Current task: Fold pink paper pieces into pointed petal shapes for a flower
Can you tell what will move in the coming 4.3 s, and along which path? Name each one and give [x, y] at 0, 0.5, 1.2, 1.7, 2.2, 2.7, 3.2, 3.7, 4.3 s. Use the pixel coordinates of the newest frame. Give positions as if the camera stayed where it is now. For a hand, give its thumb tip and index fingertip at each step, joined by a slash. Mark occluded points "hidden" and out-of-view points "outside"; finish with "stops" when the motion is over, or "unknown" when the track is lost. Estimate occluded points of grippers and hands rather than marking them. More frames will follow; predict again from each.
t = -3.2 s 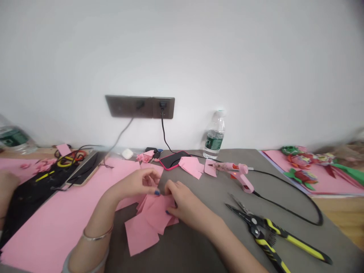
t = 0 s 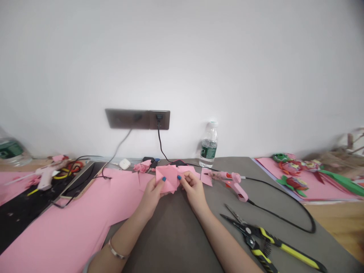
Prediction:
stack of small pink paper squares: [168, 179] [171, 182] [172, 186] [170, 184] [169, 193] [163, 183] [163, 194] [166, 197] [167, 182]
left hand: [169, 176]/[169, 174] [166, 176]/[168, 172] [173, 184]/[174, 177] [175, 188]/[176, 177] [174, 188]/[176, 183] [167, 185]/[169, 173] [170, 184]/[173, 177] [170, 188]/[170, 175] [168, 179]/[170, 180]
right hand: [178, 175]/[180, 180] [182, 174]/[184, 180] [180, 178]/[179, 181] [178, 179]/[177, 165] [179, 181]/[172, 178] [163, 197]/[166, 169] [163, 202]/[156, 176] [170, 185]/[164, 182] [172, 181]/[174, 183]

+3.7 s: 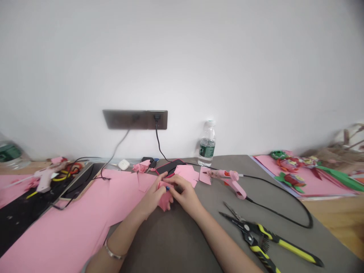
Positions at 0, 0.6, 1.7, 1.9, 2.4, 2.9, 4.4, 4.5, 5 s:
stack of small pink paper squares: [165, 196] [166, 182] [175, 187] [175, 187] [158, 170] [153, 168] stops
small pink paper scrap: hidden hidden hidden hidden hidden hidden [157, 185] [159, 182] [186, 164]
left hand: [169, 188]/[169, 174] [167, 178]/[169, 180] [170, 185]/[170, 188] [169, 185]/[169, 190] [158, 172]/[158, 172] [140, 173]/[140, 171] [147, 185]/[153, 186] [150, 185]/[155, 187] [134, 171]/[136, 168]
right hand: [169, 185]/[163, 181] [171, 181]/[173, 182] [177, 180]/[179, 184] [178, 182]/[183, 188] [182, 171]/[179, 169] [183, 171]/[179, 170] [175, 178]/[173, 176] [173, 179]/[172, 176] [190, 170]/[187, 165]

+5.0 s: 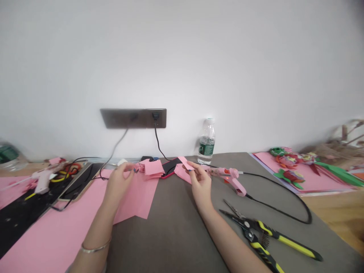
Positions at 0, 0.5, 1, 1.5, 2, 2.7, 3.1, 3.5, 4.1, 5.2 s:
square pink paper sheet: [127, 199] [125, 201] [139, 199] [160, 179] [164, 187] [160, 193] [165, 197] [165, 196] [169, 184] [173, 177]
left hand: [133, 171]/[135, 168] [128, 182]/[123, 173] [134, 179]/[123, 184] [152, 178]/[150, 179] [155, 176]/[154, 184] [155, 170]/[154, 163] [164, 180]/[164, 170] [164, 176]/[166, 171] [167, 180]/[166, 172] [167, 183]/[169, 182]
right hand: [190, 168]/[186, 163] [186, 178]/[181, 165] [178, 181]/[173, 173] [177, 174]/[174, 177] [174, 179]/[171, 174] [175, 191]/[159, 186] [172, 182]/[169, 169] [166, 188]/[163, 179] [174, 176]/[177, 185] [176, 174]/[177, 181]

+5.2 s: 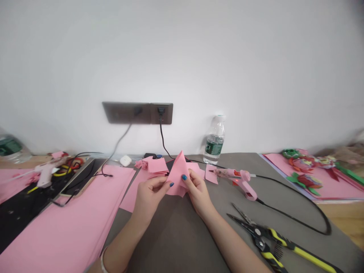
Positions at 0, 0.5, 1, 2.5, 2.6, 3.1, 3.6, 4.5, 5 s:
square pink paper sheet: [178, 177] [179, 180] [180, 186] [183, 194] [181, 193] [181, 192] [184, 194] [186, 197] [187, 196]
left hand: [171, 183]/[173, 182] [170, 180]/[172, 179] [170, 183]/[173, 185] [181, 185]/[187, 188] [184, 187]/[187, 181] [180, 183]/[182, 195] [180, 186]/[178, 200] [181, 188]/[171, 202] [183, 188]/[172, 203]
right hand: [182, 174]/[182, 182] [182, 178]/[178, 178] [186, 171]/[181, 172] [184, 174]/[180, 163] [185, 174]/[183, 161] [185, 173]/[184, 161] [183, 173]/[180, 182] [191, 167]/[182, 174] [197, 166]/[189, 170]

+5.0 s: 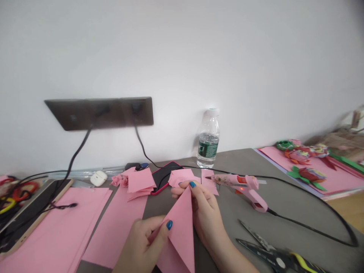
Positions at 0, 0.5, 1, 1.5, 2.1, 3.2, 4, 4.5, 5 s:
square pink paper sheet: [180, 231] [163, 204] [156, 239] [158, 215] [169, 199] [173, 177] [177, 181] [174, 185] [173, 183]
left hand: [174, 217]/[159, 244] [155, 204]/[162, 200] [152, 202]/[151, 207] [138, 193]/[138, 189] [149, 204]/[149, 196] [165, 211]/[166, 237] [172, 215]/[167, 244] [175, 219]/[171, 240] [171, 218]/[169, 246]
right hand: [190, 180]/[180, 186] [166, 200]/[168, 211] [156, 213]/[162, 227] [178, 188]/[178, 200] [200, 179]/[177, 179] [170, 196]/[172, 199] [176, 191]/[180, 199] [172, 194]/[177, 204] [172, 193]/[179, 206]

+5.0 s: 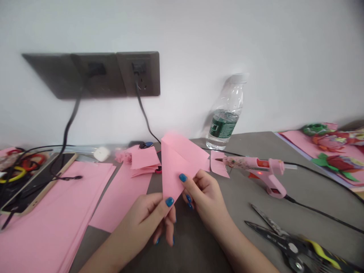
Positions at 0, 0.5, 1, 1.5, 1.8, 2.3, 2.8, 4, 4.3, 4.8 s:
square pink paper sheet: [180, 162] [177, 157] [185, 160] [189, 160] [196, 165] [200, 169] [199, 168] [188, 162] stops
left hand: [176, 197]/[173, 222] [171, 187]/[170, 202] [169, 193]/[166, 177] [160, 183]/[159, 170] [160, 183]/[160, 172] [164, 185]/[165, 174] [163, 185]/[164, 174] [166, 188]/[163, 210] [166, 189]/[158, 215] [166, 191]/[156, 215]
right hand: [179, 172]/[185, 185] [182, 168]/[181, 178] [186, 166]/[188, 177] [185, 167]/[190, 184] [183, 173]/[185, 185] [180, 176]/[184, 188] [180, 175]/[183, 192] [177, 178]/[185, 194] [178, 177]/[190, 200] [179, 177]/[189, 200]

